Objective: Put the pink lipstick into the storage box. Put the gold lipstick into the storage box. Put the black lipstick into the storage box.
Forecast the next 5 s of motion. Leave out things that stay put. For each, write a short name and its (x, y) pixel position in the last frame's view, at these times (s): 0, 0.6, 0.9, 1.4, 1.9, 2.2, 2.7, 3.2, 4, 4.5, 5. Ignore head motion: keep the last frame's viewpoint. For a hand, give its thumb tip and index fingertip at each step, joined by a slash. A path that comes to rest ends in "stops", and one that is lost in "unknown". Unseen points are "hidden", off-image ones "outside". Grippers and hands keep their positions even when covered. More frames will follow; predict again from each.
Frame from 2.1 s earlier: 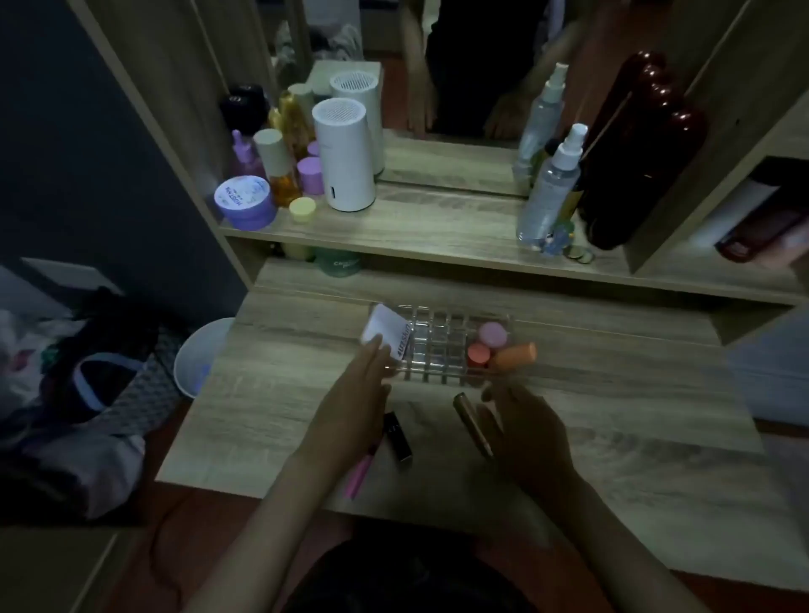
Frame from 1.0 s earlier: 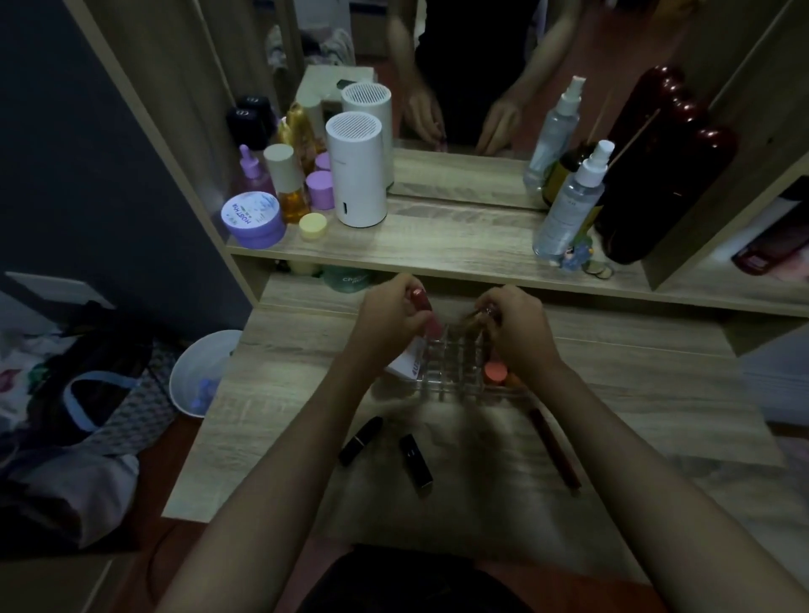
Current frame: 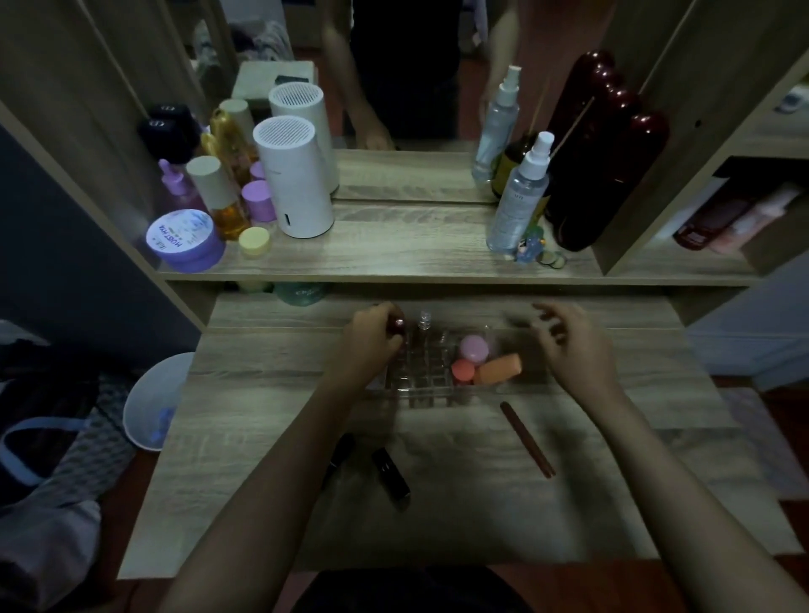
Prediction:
slim red-brown lipstick: (527, 439) (530, 420) (583, 376) (444, 320) (437, 331) (447, 336) stops
rounded black lipstick: (340, 456) (340, 456) (340, 456) (340, 456) (342, 459) (336, 446) (364, 372) (391, 346) (395, 352) hidden hidden
square black lipstick: (391, 475) (391, 475) (391, 475) (391, 475) (391, 475) (391, 475) (388, 469) (388, 462) (420, 352) stops
left hand: (399, 335)/(401, 320) (425, 321)/(425, 310) (427, 327)/(422, 305) (335, 441)/(332, 419) (345, 467)/(345, 444) (344, 459)/(338, 436) (381, 384)/(376, 364) (398, 359)/(396, 338) (400, 359)/(398, 343) (412, 319)/(422, 296) (418, 323)/(429, 303)
right hand: (535, 327)/(534, 304) (526, 428)/(520, 407) (565, 347)/(560, 321) (458, 350)/(449, 321) (441, 343)/(438, 336) (462, 330)/(470, 291) (380, 472)/(382, 431) (388, 464)/(386, 442) (430, 359)/(420, 346) (426, 362)/(415, 344) (455, 340)/(452, 323)

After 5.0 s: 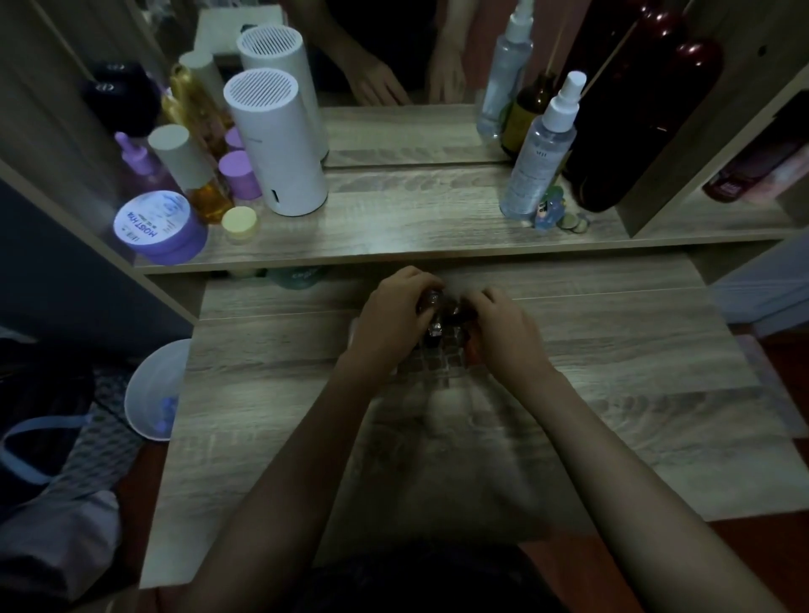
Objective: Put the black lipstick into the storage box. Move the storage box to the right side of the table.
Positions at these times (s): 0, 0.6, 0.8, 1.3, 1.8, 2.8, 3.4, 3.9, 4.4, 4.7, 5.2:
pink lipstick: (413, 312) (413, 312) (413, 312) (413, 312) (413, 312) (413, 312) (413, 312) (413, 312) (413, 312) (412, 308) (491, 310)
gold lipstick: (436, 303) (436, 303) (436, 303) (436, 303) (436, 303) (436, 303) (436, 303) (436, 303) (436, 303) (433, 300) (516, 304)
slim red-brown lipstick: (463, 310) (456, 295) (456, 296) hidden hidden (455, 305) (455, 305) (455, 305) (455, 305) (455, 310) (542, 310)
rounded black lipstick: hidden hidden hidden (412, 336) (409, 331) hidden (412, 334) (412, 334) (412, 334) (413, 335) (497, 336)
square black lipstick: (434, 334) (434, 334) (434, 334) (434, 334) (434, 334) (434, 334) (434, 334) (434, 334) (434, 334) (439, 333) (529, 334)
clear storage box with cosmetics: (435, 351) (435, 351) (435, 351) (435, 351) (435, 351) (435, 351) (435, 351) (435, 351) (435, 351) (437, 346) (527, 347)
left hand: (430, 303)/(441, 280) (433, 297)/(440, 278) (433, 297)/(440, 278) (392, 297)/(394, 277) (413, 339)/(411, 321) (434, 300)/(440, 281) (411, 282)/(409, 254) (294, 339)/(321, 329) (300, 353)/(342, 353) (304, 349)/(347, 352) (391, 340)/(425, 346)
right hand: (470, 318)/(466, 299) (451, 298)/(449, 292) (451, 300)/(450, 293) (445, 292)/(443, 269) (434, 292)/(434, 282) (436, 332)/(430, 322) (459, 307)/(461, 302) (590, 309)/(547, 308) (579, 329)/(528, 329) (583, 333)/(526, 329) (672, 338)/(613, 332)

